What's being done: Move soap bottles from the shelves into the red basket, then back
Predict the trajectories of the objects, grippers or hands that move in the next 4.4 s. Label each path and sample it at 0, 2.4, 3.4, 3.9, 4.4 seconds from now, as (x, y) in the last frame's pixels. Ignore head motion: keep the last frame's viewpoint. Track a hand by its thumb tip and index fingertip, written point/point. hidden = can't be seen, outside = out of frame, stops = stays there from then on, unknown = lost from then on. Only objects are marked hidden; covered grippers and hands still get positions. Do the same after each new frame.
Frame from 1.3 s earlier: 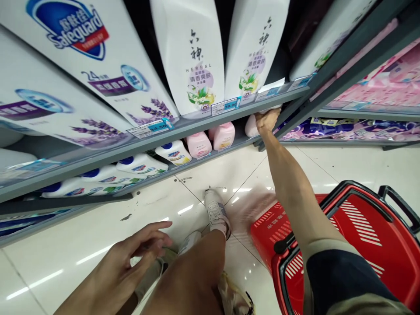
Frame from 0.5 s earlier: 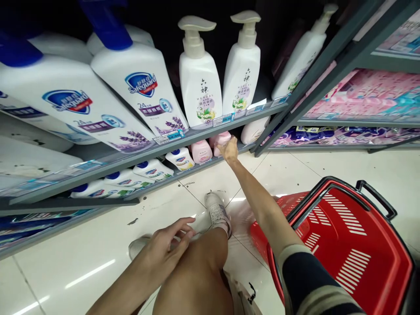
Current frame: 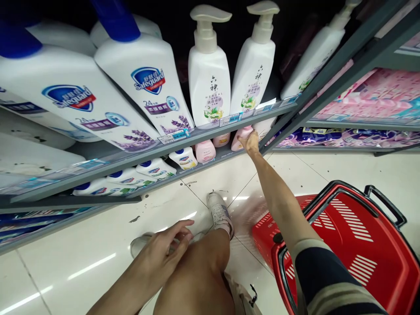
pink soap bottle: (241, 138) (232, 141) stops
left hand: (192, 232)/(196, 225) (182, 239)/(188, 229) (173, 240)/(179, 222) (171, 241)/(181, 228) (176, 241)/(187, 230)

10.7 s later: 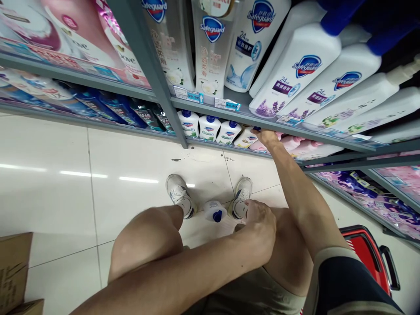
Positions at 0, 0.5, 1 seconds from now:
left hand: (256, 241)/(265, 217) (255, 236)/(262, 215) (251, 237)/(260, 209)

